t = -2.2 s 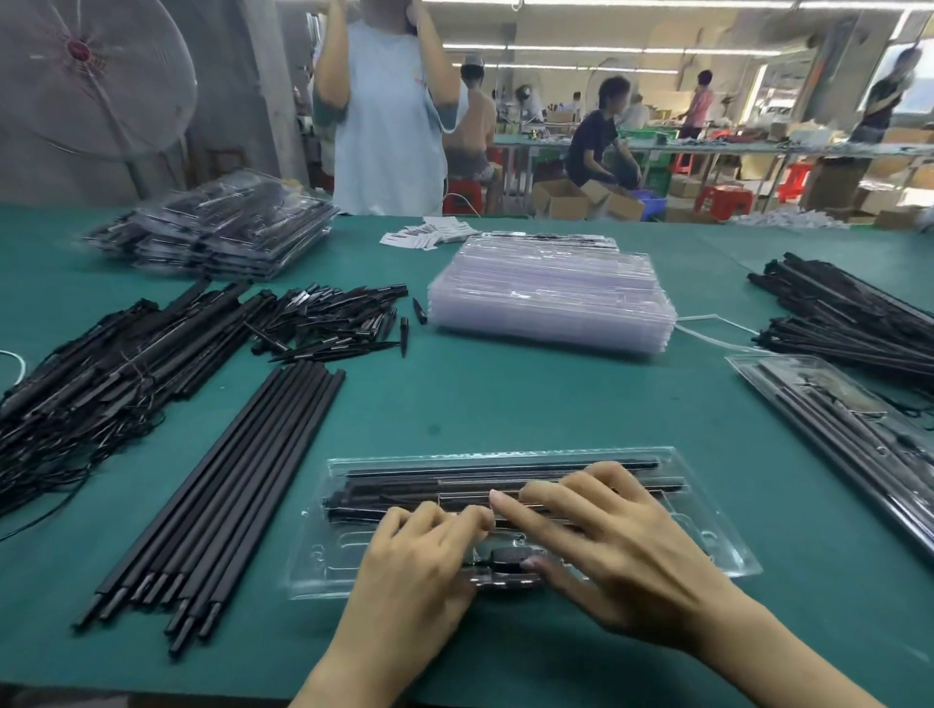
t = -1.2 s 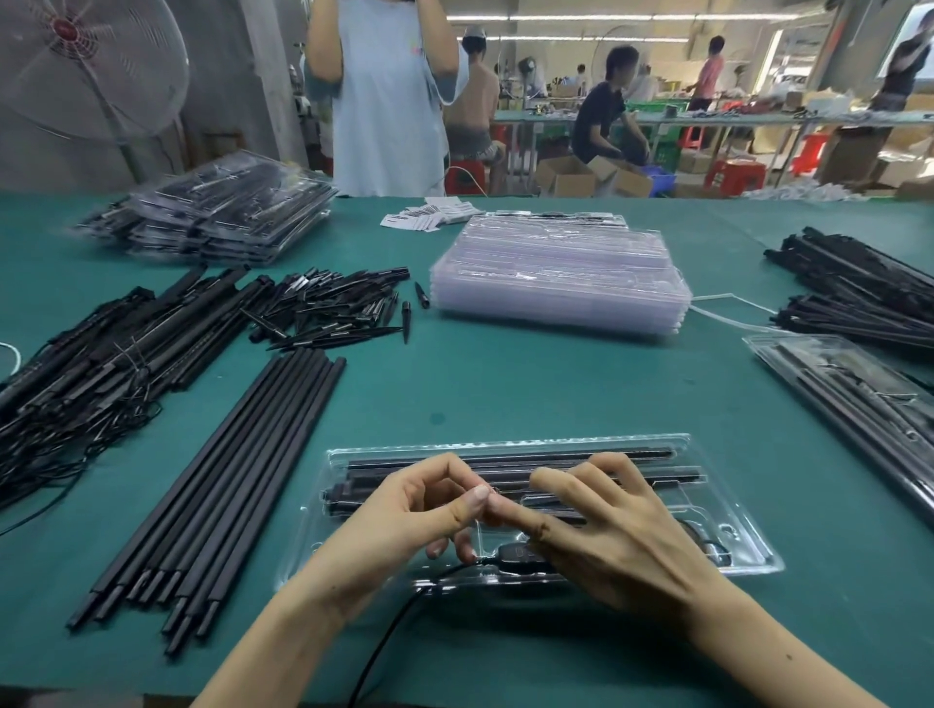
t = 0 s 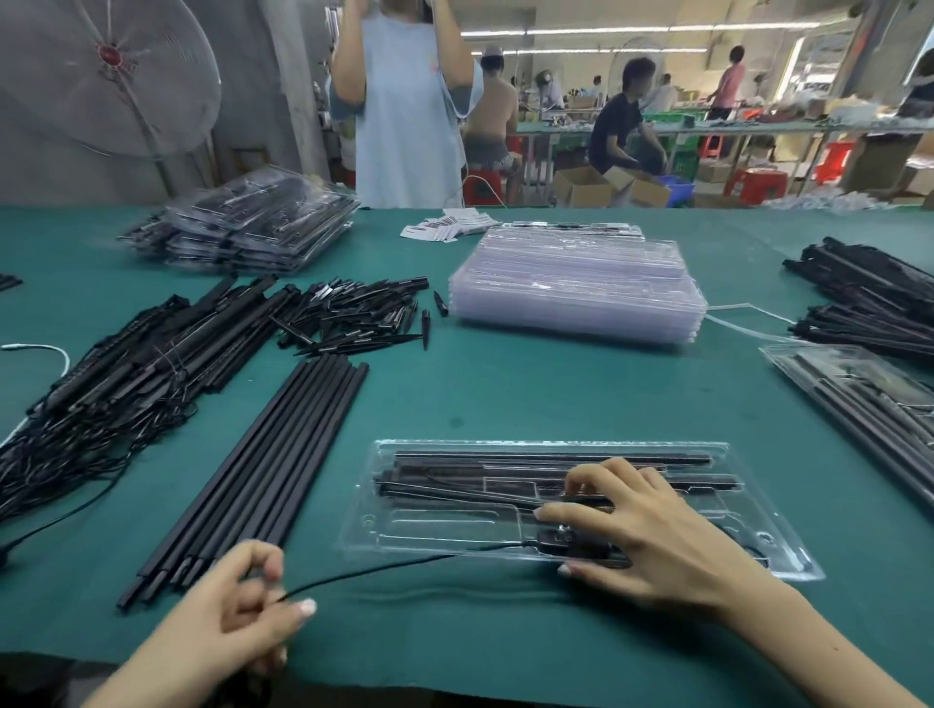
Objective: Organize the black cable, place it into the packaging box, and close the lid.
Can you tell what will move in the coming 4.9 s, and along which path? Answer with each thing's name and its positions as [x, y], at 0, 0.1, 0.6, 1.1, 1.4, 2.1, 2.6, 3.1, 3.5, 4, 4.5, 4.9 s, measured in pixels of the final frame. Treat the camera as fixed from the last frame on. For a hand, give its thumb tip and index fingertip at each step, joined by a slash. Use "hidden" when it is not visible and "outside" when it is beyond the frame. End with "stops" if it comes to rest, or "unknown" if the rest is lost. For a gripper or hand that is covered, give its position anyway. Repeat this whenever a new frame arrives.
filled clear plastic packaging box: [572, 505] [580, 508] [613, 507] [625, 506] [617, 505] [624, 506] [625, 506] [612, 507] [599, 507] [599, 510] stops
black cable with inline controller: [438, 556] [438, 561] [468, 522] [476, 509] [488, 510] [487, 508] [475, 514] [477, 522] [472, 528] [473, 543] [473, 559] [470, 556]
left hand: [305, 615]/[274, 592] [296, 588]/[272, 565] [370, 459]/[348, 444] [376, 452]/[376, 463] [395, 442]/[389, 443] [384, 464]/[380, 471] [387, 493]/[360, 520] [376, 505]/[349, 532] [382, 509]/[331, 526] [369, 523]/[330, 549] [376, 519]/[360, 551] [362, 515]/[344, 546]
right hand: [558, 563]/[542, 514] [569, 565]/[552, 515] [598, 555]/[577, 512] [602, 553]/[587, 520] [598, 569]/[585, 531] [595, 573]/[581, 534] [598, 575]/[583, 534] [599, 577]/[582, 535] [599, 572]/[587, 540] [604, 553]/[586, 540] [589, 582]/[577, 547] [590, 572]/[577, 549]

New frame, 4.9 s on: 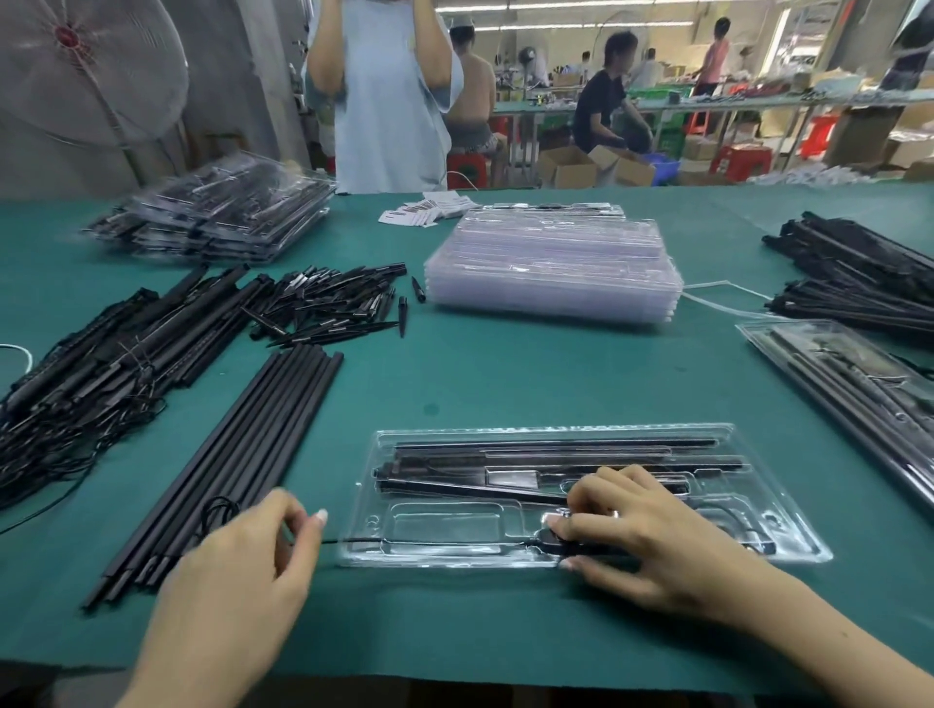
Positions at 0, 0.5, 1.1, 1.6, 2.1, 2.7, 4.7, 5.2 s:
filled clear plastic packaging box: [575, 493] [576, 491] [587, 489] [587, 486] [589, 485] [592, 485] hidden [572, 489]
black cable with inline controller: [438, 543] [454, 538] [442, 534] [447, 534] [447, 523] [449, 527] hidden [670, 558]
left hand: [327, 507]/[308, 538] [379, 521]/[358, 528] [377, 516]/[344, 542] [384, 523]/[359, 531] [381, 494]/[388, 520] [377, 509]/[389, 519] unknown

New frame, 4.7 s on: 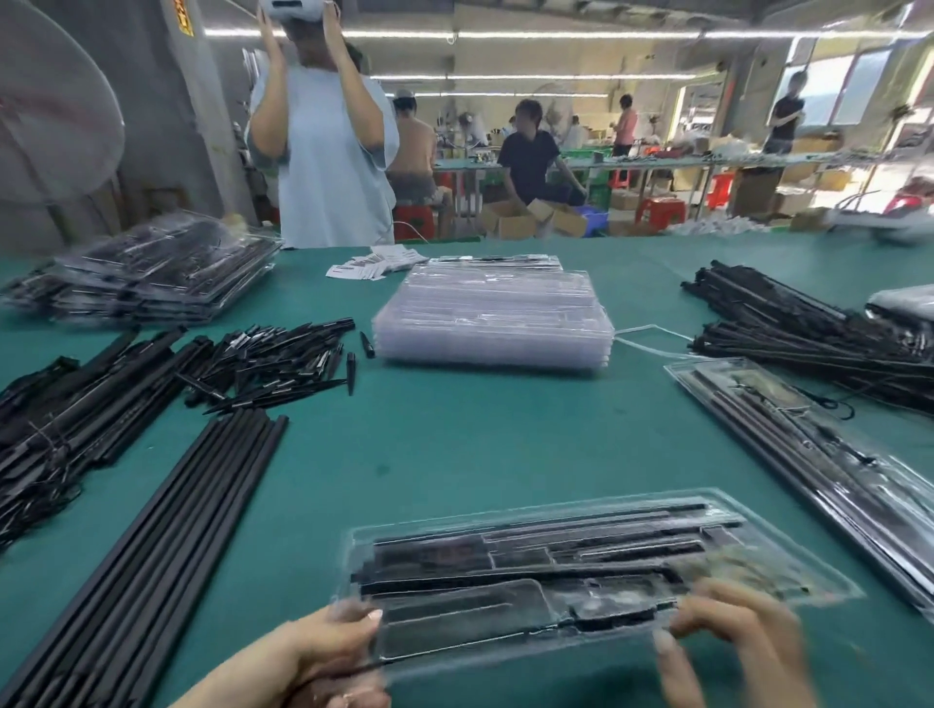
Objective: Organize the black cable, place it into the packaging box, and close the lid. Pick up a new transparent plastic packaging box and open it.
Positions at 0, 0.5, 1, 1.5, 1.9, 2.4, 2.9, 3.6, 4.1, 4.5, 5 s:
filled clear plastic packaging box: hidden [546, 541] [730, 599] [833, 464] [809, 483] [841, 489] [723, 380] stops
black cable with inline controller: hidden [622, 608] [880, 618] outside [924, 494] [933, 488] hidden hidden hidden hidden hidden

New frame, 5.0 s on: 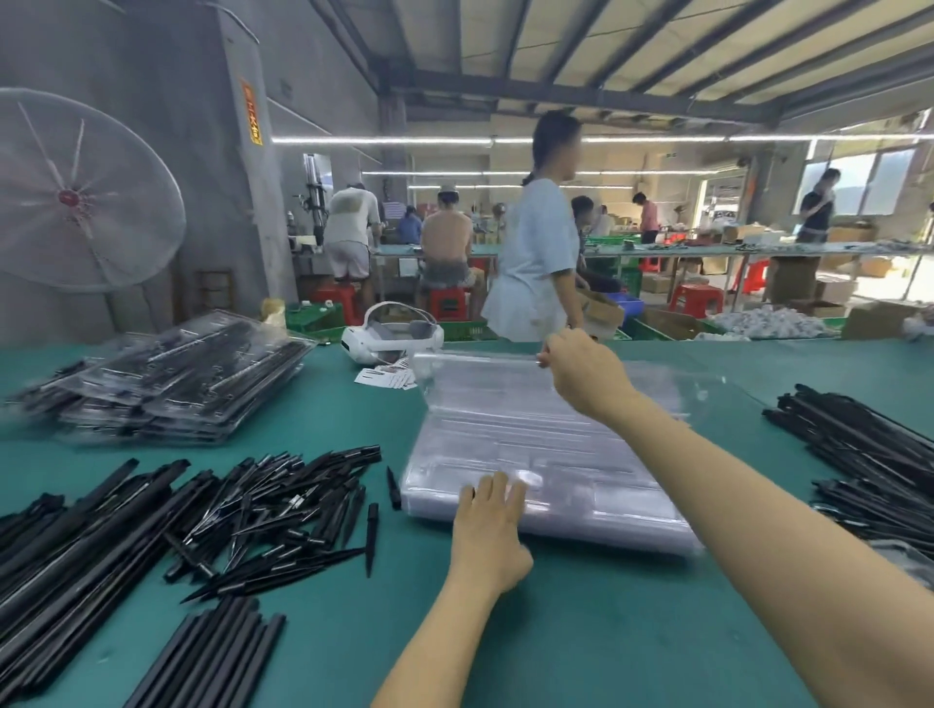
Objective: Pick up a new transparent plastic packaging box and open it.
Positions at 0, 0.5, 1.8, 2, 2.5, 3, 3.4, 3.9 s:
clear plastic clamshell box: [562, 387] [556, 449] [543, 486] [549, 492] [539, 513] [546, 513] [547, 522] [583, 565]
left hand: [511, 538]/[517, 483] [515, 472]/[495, 473] [521, 535]/[558, 549] [548, 552]/[547, 541] [544, 578]/[540, 558] [529, 558]/[548, 559] [527, 563]/[547, 555] [509, 570]/[532, 563]
right hand: [542, 347]/[553, 352] [529, 462]/[537, 433] [527, 556]/[520, 549] [533, 555]/[527, 552] [526, 559]/[530, 564] [535, 578]/[525, 573] [525, 578]/[537, 583] [542, 472]/[556, 481]

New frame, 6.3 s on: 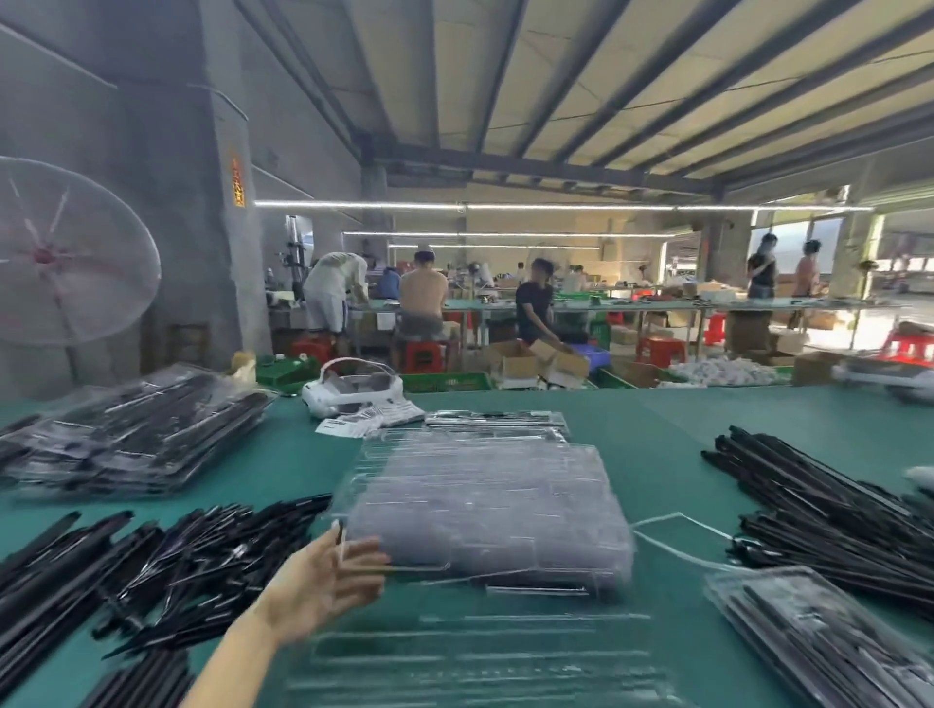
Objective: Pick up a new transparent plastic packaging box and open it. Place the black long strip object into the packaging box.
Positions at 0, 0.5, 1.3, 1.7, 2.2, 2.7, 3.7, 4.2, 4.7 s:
long black rod: hidden hidden outside [433, 684] outside outside outside outside outside
black pointed stake: hidden hidden hidden hidden hidden hidden [221, 623] [241, 601] [363, 619]

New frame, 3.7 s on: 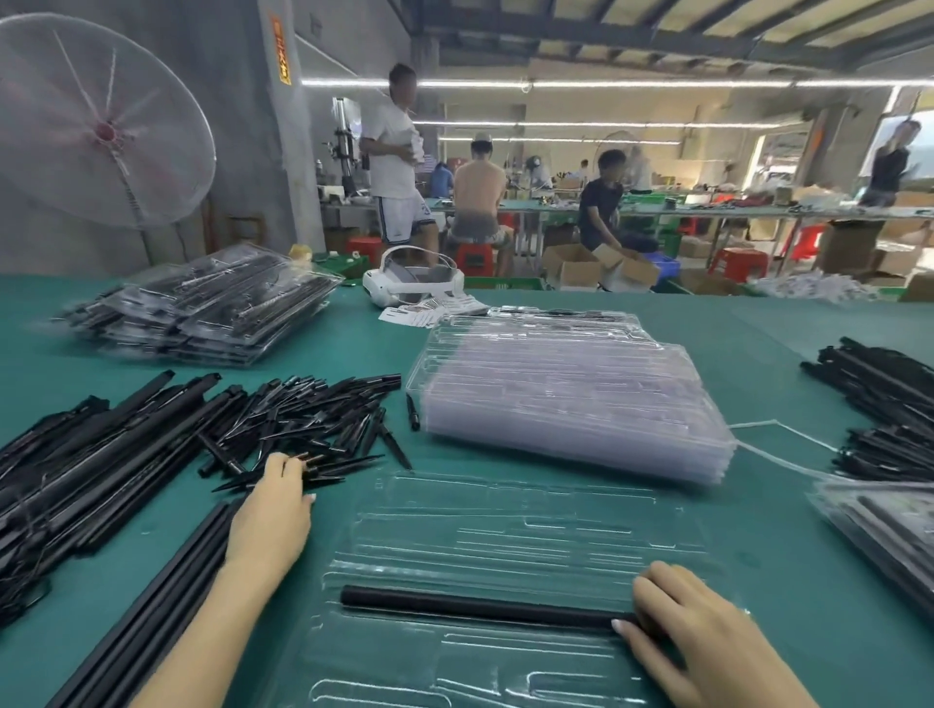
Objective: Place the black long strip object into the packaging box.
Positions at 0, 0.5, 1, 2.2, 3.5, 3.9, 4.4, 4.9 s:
black pointed stake: [314, 474] [330, 457] [459, 481] [610, 651] [622, 693] [625, 690] [601, 695] [602, 696]
left hand: [312, 487]/[298, 462] [288, 478]/[294, 457] [423, 489]/[442, 481] [586, 690]/[596, 652] outside [557, 696]/outside [423, 520]/[436, 503] [159, 533]/[144, 527]
right hand: [614, 601]/[653, 627] [614, 640]/[650, 642] [655, 577]/[634, 581] [589, 693]/[585, 661] [637, 702]/[652, 696] outside/[596, 677] [593, 707]/[592, 686] [588, 705]/[591, 690]

